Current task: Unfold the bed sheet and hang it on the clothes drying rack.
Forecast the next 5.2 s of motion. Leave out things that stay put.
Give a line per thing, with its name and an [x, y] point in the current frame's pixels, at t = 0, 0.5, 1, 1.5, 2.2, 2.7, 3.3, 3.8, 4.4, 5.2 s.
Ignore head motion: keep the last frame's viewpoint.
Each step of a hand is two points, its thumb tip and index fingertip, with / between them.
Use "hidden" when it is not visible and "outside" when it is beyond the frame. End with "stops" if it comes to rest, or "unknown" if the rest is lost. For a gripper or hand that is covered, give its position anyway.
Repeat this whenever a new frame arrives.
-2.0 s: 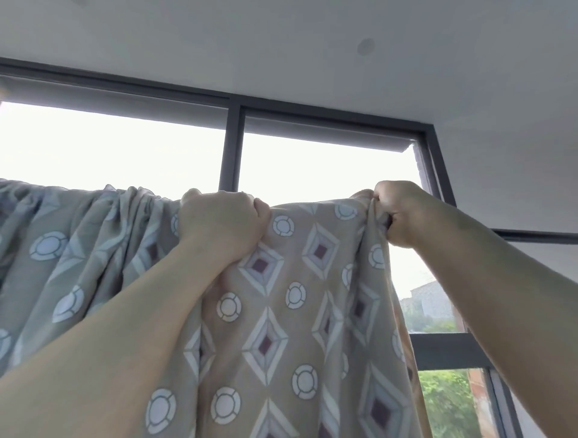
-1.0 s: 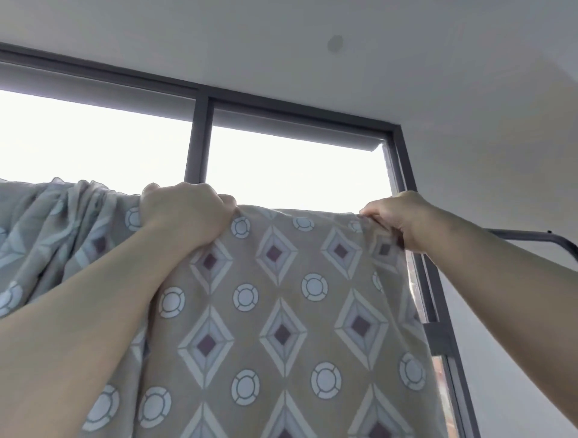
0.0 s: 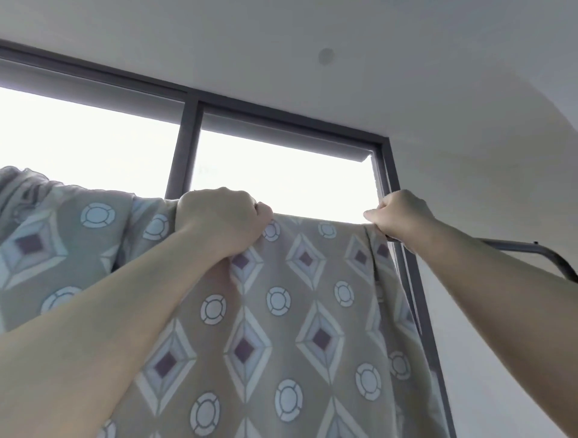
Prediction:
beige diamond-patterned bed sheet: [248, 321] [256, 325] [261, 318] [261, 326] [270, 328] [310, 327] [355, 320] [439, 317] [430, 329] [476, 331]
left hand: [258, 195]/[240, 225] [257, 191]/[237, 225] [258, 185]/[243, 214] [264, 185]/[248, 211] [264, 194]/[246, 223] [318, 207]/[275, 237] [412, 211]/[400, 237] [506, 204]/[489, 222] [462, 226]/[451, 237] [531, 241]/[511, 251]
right hand: [373, 215]/[378, 222] [361, 227]/[365, 242] [370, 199]/[362, 190] [330, 204]/[340, 235] [343, 202]/[345, 239] [383, 215]/[395, 246] [450, 236]/[436, 236] [530, 214]/[511, 214] [499, 231]/[502, 248] [545, 256]/[545, 271]

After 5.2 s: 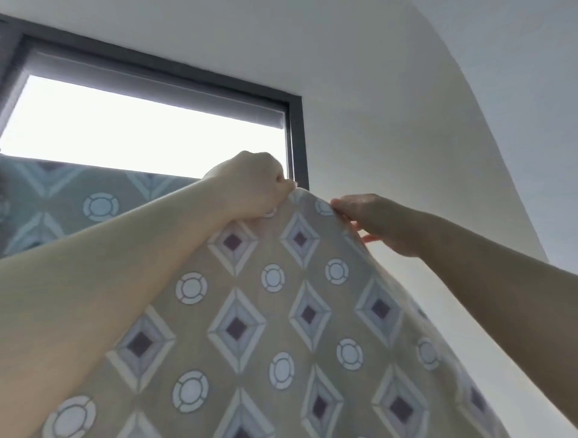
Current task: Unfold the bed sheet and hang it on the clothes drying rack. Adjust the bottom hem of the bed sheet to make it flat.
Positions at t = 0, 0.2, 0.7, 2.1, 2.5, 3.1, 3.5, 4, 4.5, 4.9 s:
beige diamond-patterned bed sheet: [248, 316] [247, 314] [315, 310] [249, 324] [119, 348] outside stops
left hand: [290, 178]/[276, 198] [272, 175]/[257, 198] [342, 150]/[336, 158] [285, 170]/[288, 178] [256, 320]/[263, 305] unknown
right hand: [325, 203]/[324, 226] [319, 204]/[314, 219] [391, 173]/[386, 188] [320, 191]/[310, 199] [297, 300]/[287, 277] outside unknown

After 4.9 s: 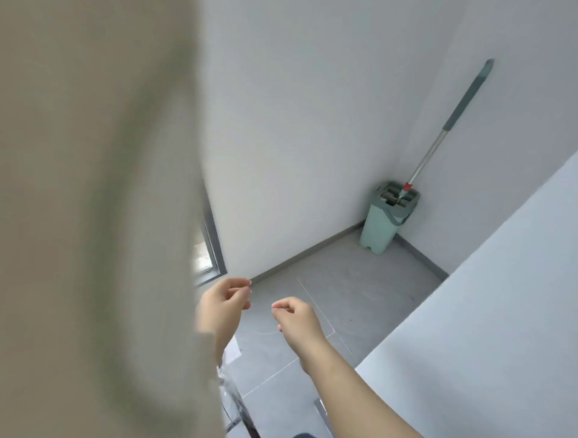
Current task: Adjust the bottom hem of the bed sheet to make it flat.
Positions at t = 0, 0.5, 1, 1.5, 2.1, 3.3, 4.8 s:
beige diamond-patterned bed sheet: [99, 226] [99, 226] [99, 226] [99, 226] [99, 226] outside outside
left hand: [245, 291]/[253, 287] [189, 276]/[195, 268] [147, 275]/[149, 266] [139, 298]/[137, 291] [140, 320]/[138, 324] outside [113, 386]/[116, 389]
right hand: [277, 308]/[270, 305] [206, 281]/[201, 283] [155, 287]/[149, 289] [156, 279]/[154, 285] [124, 300]/[122, 312] [42, 437]/outside outside

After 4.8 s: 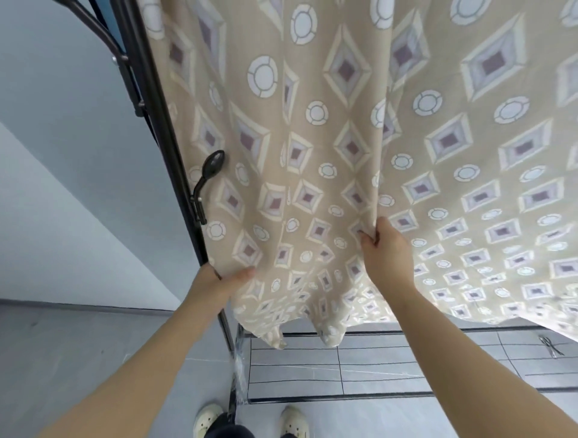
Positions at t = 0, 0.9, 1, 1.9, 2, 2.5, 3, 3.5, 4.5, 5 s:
beige diamond-patterned bed sheet: [370, 154] [376, 147] [377, 139] [353, 108] [347, 100] [356, 11] outside outside outside outside
left hand: [257, 272]/[253, 264] [252, 277]/[247, 261] [252, 250]/[250, 237] [150, 186]/[136, 197] [147, 179]/[140, 174] [163, 38]/[175, 48] outside outside outside unknown
right hand: [366, 231]/[375, 239] [337, 273]/[340, 278] [332, 271]/[329, 272] [293, 240]/[291, 235] [289, 235]/[285, 228] [277, 161]/[270, 158] outside outside outside outside

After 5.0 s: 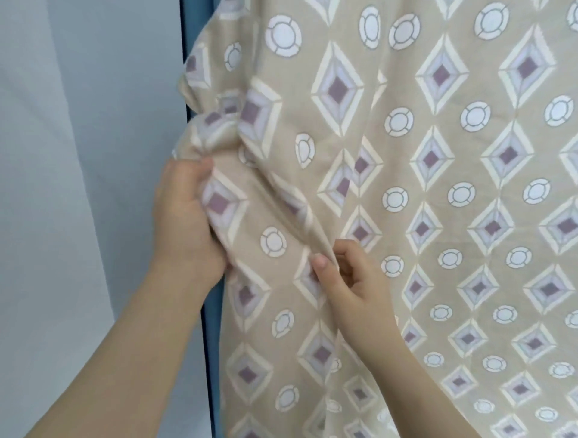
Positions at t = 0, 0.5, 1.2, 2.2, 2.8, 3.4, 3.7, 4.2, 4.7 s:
beige diamond-patterned bed sheet: [402, 203] [385, 207] [363, 261] [376, 331] [380, 339] [394, 354] [399, 361] [428, 354] [435, 358]
left hand: [222, 158]/[229, 141] [216, 155]/[196, 125] [232, 314]/[226, 309] outside outside outside outside [294, 434]/[291, 405] [287, 420]/[281, 419]
right hand: [312, 256]/[312, 266] [293, 253]/[300, 249] [283, 345]/[296, 345] [306, 426]/[305, 421] outside outside outside outside outside

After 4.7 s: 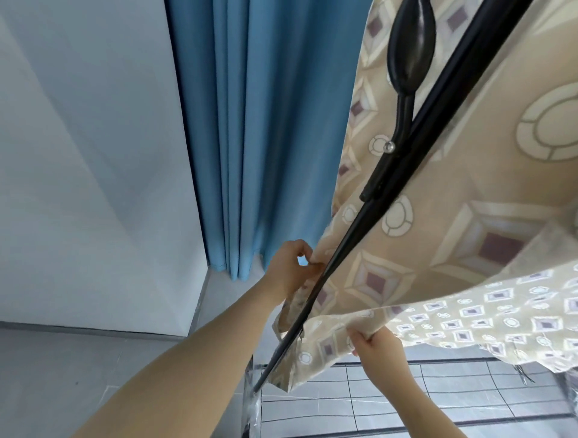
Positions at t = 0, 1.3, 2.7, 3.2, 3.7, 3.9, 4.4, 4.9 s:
beige diamond-patterned bed sheet: [465, 217] [442, 209] [418, 208] [373, 239] [373, 239] [373, 239] [383, 267] [381, 269]
left hand: [318, 267]/[314, 266] [302, 306]/[281, 276] [288, 335]/[281, 348] [359, 385]/[361, 384] [356, 364]/[365, 359] [362, 354]/[364, 349] [360, 340]/[359, 336] [357, 336]/[354, 331]
right hand: [353, 329]/[351, 340] [337, 348]/[340, 360] [384, 388]/[382, 385] [423, 381]/[421, 384] [427, 365]/[426, 363] [436, 365]/[438, 366] [439, 350]/[442, 348] [436, 351]/[441, 350]

